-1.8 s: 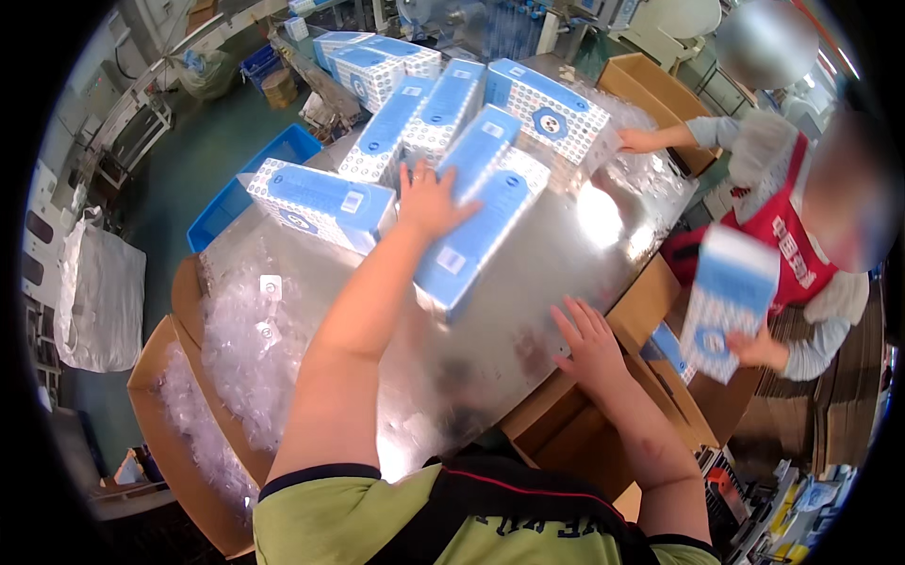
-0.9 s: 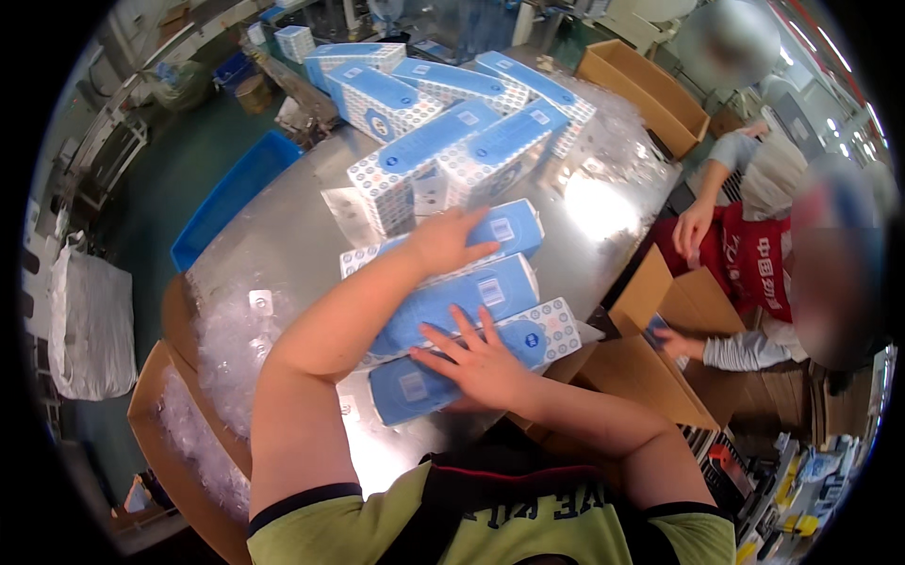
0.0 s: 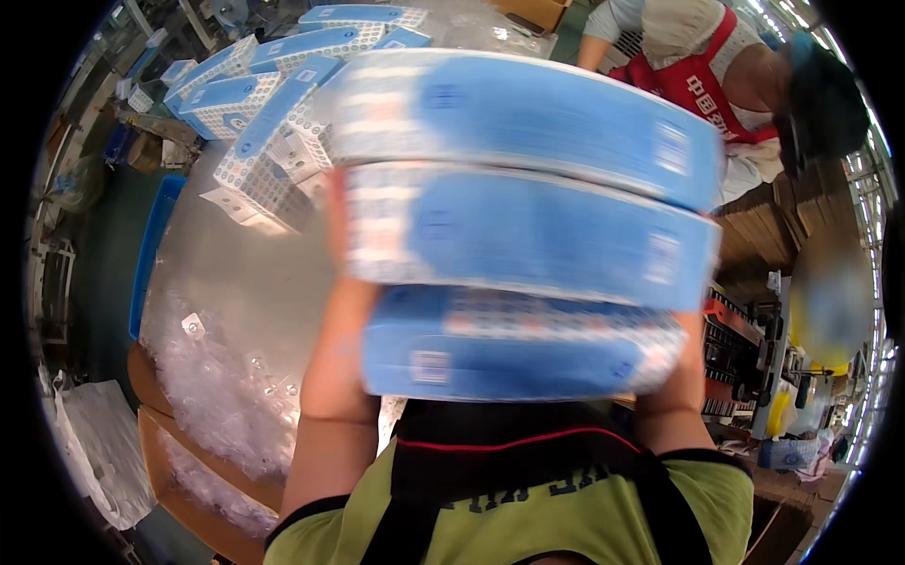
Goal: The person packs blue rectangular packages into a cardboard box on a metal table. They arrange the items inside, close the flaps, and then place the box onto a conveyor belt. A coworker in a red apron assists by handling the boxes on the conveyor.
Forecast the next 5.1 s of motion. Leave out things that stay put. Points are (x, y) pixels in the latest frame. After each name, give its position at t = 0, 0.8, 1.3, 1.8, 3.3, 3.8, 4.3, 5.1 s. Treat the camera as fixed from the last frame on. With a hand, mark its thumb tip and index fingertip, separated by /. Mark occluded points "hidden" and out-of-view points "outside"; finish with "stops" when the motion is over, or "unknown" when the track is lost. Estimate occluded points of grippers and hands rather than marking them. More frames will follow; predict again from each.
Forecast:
blue and white package: (520, 343) (546, 364) (541, 353) stops
blue and white package: (526, 233) (561, 323) (550, 324) stops
blue and white package: (526, 124) (568, 278) (556, 292) stops
blue and white package: hidden (258, 282) (258, 282) (258, 282) (258, 282) (258, 282) (261, 239) (339, 298)
blue and white package: hidden hidden hidden hidden (226, 159) (226, 159) (216, 175) (327, 236)
blue and white package: hidden hidden hidden hidden (329, 150) (329, 150) (326, 146) (303, 186)
clear plastic handles: hidden hidden hidden (342, 378) (369, 314) (552, 320) hidden hidden
left hand: (340, 178)/(382, 157) (542, 352)/(552, 291) (319, 351)/(281, 352) (327, 370)/(298, 353) (383, 310)/(362, 297) (552, 324)/(549, 306) (293, 191)/(251, 144) (445, 321)/(446, 252)
right hand: (647, 186)/(619, 163) (576, 365)/(585, 305) (569, 344)/(570, 298) (569, 331)/(568, 300) (582, 341)/(580, 313) (601, 314)/(599, 290) (380, 156)/(395, 112) (383, 166)/(386, 150)

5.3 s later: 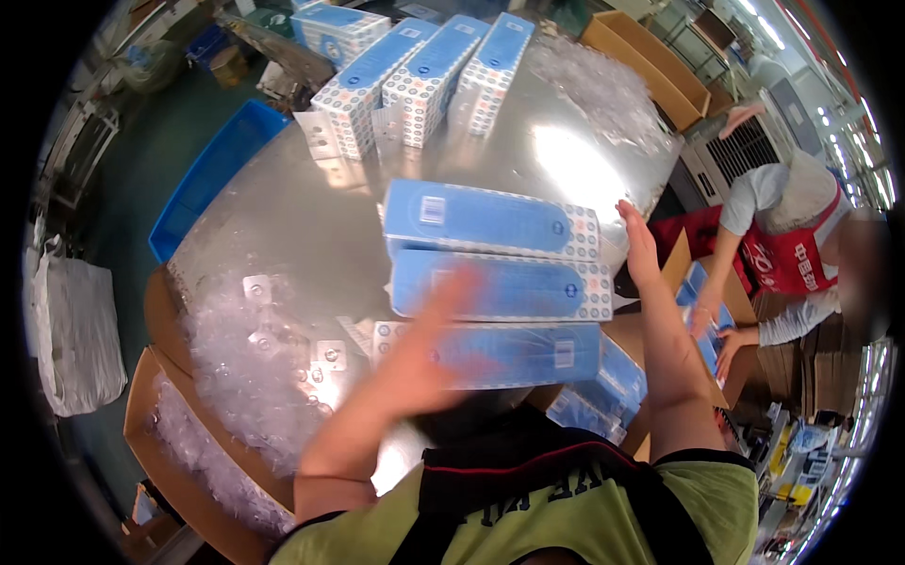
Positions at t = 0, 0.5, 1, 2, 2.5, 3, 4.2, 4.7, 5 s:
blue and white package: (488, 355) (608, 410) (622, 446) (581, 432) hidden hidden hidden hidden hidden
blue and white package: (501, 287) (646, 332) (658, 409) (663, 426) (663, 426) hidden hidden hidden hidden
blue and white package: (491, 222) (669, 247) (672, 372) (667, 398) (667, 398) hidden hidden hidden hidden
brown cardboard box: (608, 395) (608, 395) (608, 395) (624, 412) (648, 415) (638, 416) (651, 432) (672, 449) (716, 464)
left hand: (478, 348)/(469, 276) (520, 243)/(530, 235) (613, 367)/(611, 334) (560, 357)/(544, 327) (611, 408)/(630, 362) (602, 370)/(599, 343) (611, 371)/(614, 349) (605, 391)/(599, 369) (659, 430)/(650, 411)
right hand: (619, 222)/(607, 211) (713, 340)/(690, 324) (691, 405)/(696, 382) (665, 462)/(684, 459) (667, 407)/(681, 393) (624, 441)/(643, 427) (657, 494)/(677, 482) (636, 439)/(657, 424) (676, 449)/(692, 437)

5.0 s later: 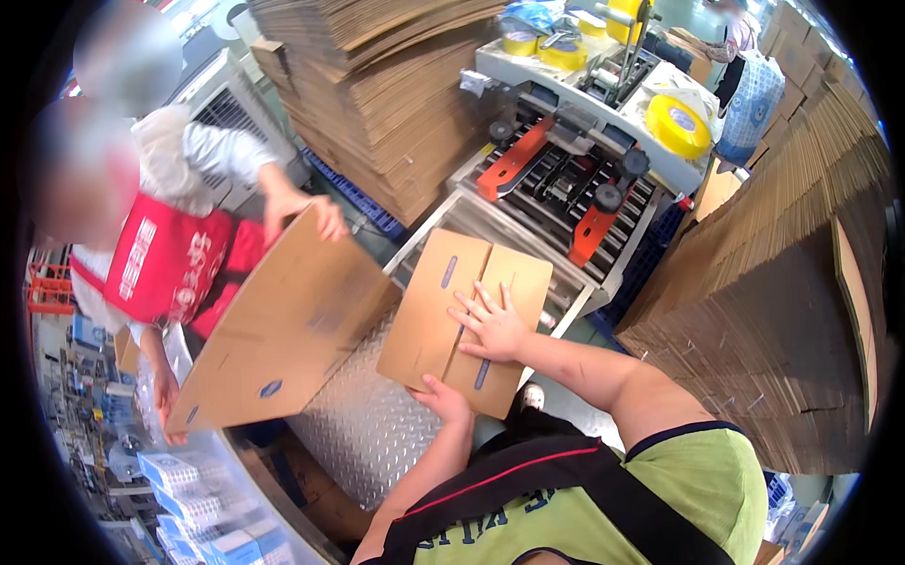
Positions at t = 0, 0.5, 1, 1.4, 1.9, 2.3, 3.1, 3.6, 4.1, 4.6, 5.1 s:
brown cardboard box: (464, 319) (541, 182) (569, 179) (569, 179) hidden hidden hidden hidden hidden hidden hidden
brown cardboard box: hidden hidden hidden hidden (391, 520) (350, 489) (384, 441) (360, 465) (390, 449) (402, 439) (354, 459)
left hand: (425, 377)/(405, 380) (489, 247)/(477, 250) (451, 392)/(446, 395) (477, 408)/(464, 382) (360, 553)/(350, 546) (353, 527)/(305, 519) (424, 516)/(411, 483) (334, 491)/(303, 488) (307, 475)/(339, 461) (329, 491)/(310, 479) outside/(260, 564)
right hand: (462, 347)/(453, 308) (529, 199)/(531, 180) (781, 234)/(796, 208) unknown

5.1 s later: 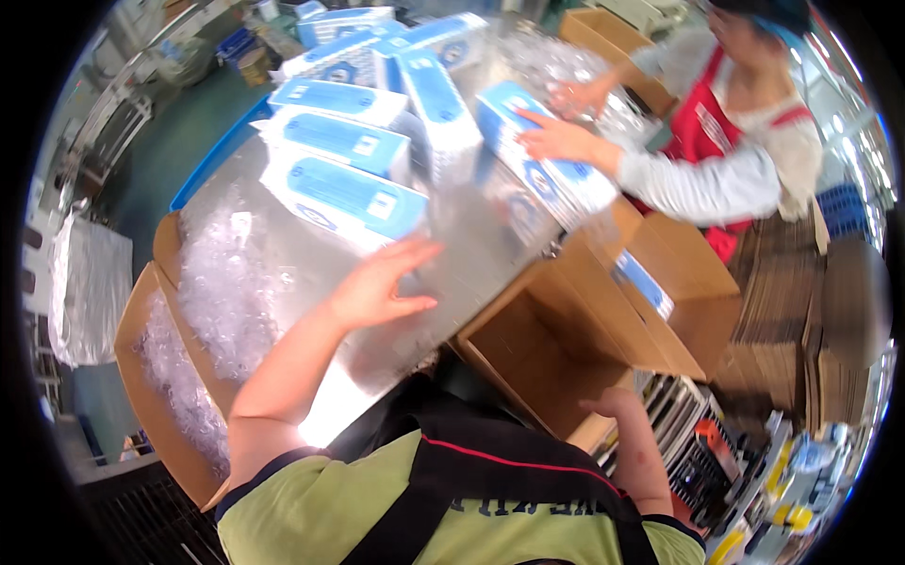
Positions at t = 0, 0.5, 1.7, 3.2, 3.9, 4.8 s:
blue and white package: (346, 198) (328, 193) (571, 423) (528, 389) stops
blue and white package: (337, 144) (317, 132) (640, 348) (547, 364) stops
blue and white package: (339, 102) (327, 94) (694, 256) (565, 337) stops
left hand: (428, 305)/(437, 244) (359, 230)/(365, 157) (561, 232)/(579, 240) (317, 282)/(282, 267) (338, 317)/(313, 293) (383, 300)/(375, 301)
right hand: (574, 390)/(592, 382) (347, 116)/(375, 85) (730, 365)/(703, 347) (557, 371)/(569, 346) (548, 372)/(554, 347) (563, 390)/(570, 367)

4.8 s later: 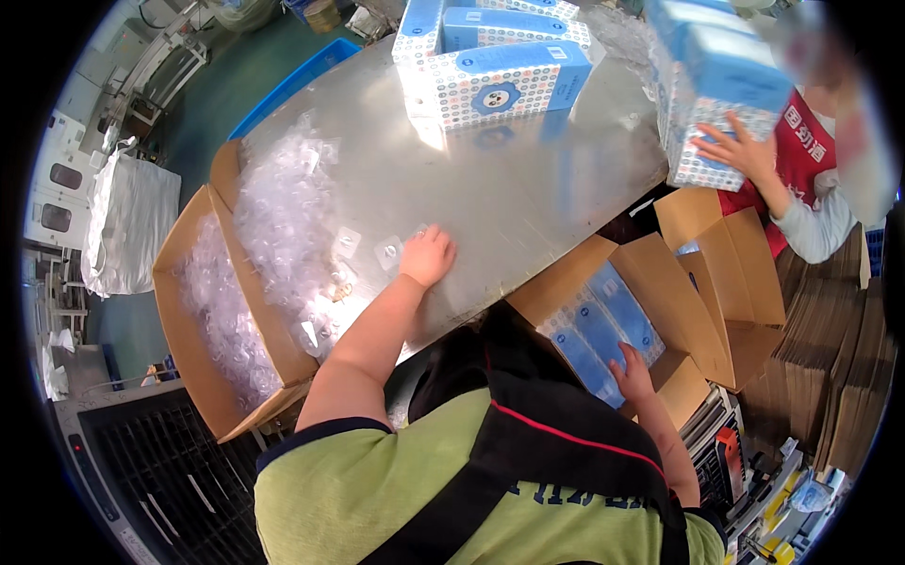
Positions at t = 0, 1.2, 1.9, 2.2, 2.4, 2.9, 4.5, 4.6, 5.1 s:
blue and white package: (509, 82) (509, 82) (509, 82) (524, 105) (495, 177) (459, 259) (579, 364) (580, 364) (602, 394)
blue and white package: (512, 28) (512, 28) (531, 37) (540, 53) (477, 118) (483, 201) (609, 332) (610, 333) (632, 371)
blue and white package: (419, 42) (419, 42) (419, 42) (419, 42) (419, 42) (481, 134) (642, 307) (642, 308) (660, 348)
brown cardboard box: (615, 332) (615, 332) (615, 332) (615, 332) (615, 332) (615, 332) (615, 332) (615, 332) (627, 367)
left hand: (453, 242)/(444, 243) (499, 246)/(492, 262) (498, 45)/(482, 25) (515, 74)/(498, 54) (464, 125)/(459, 92) (447, 176)/(488, 123) (571, 323)/(606, 272) (571, 323)/(606, 272) (595, 268)/(584, 244)
right hand: (611, 365)/(621, 343) (632, 376)/(635, 363) (532, 160)/(532, 119) (533, 128)/(519, 72) (520, 197)/(475, 146) (453, 293)/(455, 218) (611, 373)/(652, 346) (613, 372)/(653, 345) (677, 436)/(698, 435)

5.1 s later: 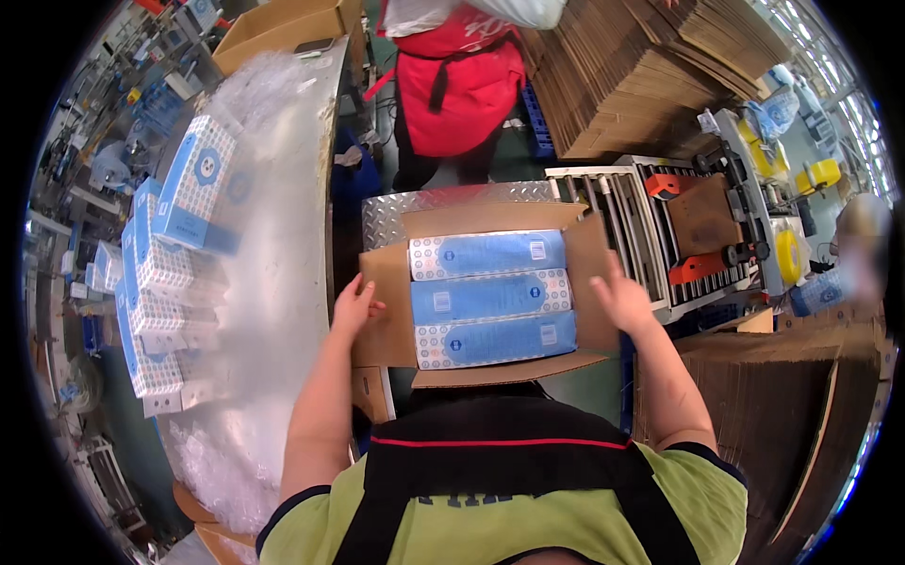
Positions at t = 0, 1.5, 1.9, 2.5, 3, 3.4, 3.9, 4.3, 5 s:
brown cardboard box: (488, 297) (643, 236) (689, 215) (754, 238) (754, 238) (754, 238) hidden hidden hidden
brown cardboard box: hidden hidden hidden hidden hidden (761, 321) (519, 339) (570, 288) (559, 306)
left hand: (375, 283)/(358, 273) (595, 247)/(568, 235) (644, 227)/(629, 218) (543, 304)/(531, 303) (600, 320)/(600, 292) (583, 359)/(572, 347) (445, 368)/(446, 348) (508, 355)/(476, 351) (516, 330)/(512, 284)
right hand: (591, 279)/(611, 249) (625, 255)/(630, 229) (683, 218)/(685, 204) (845, 349)/(858, 338) unknown

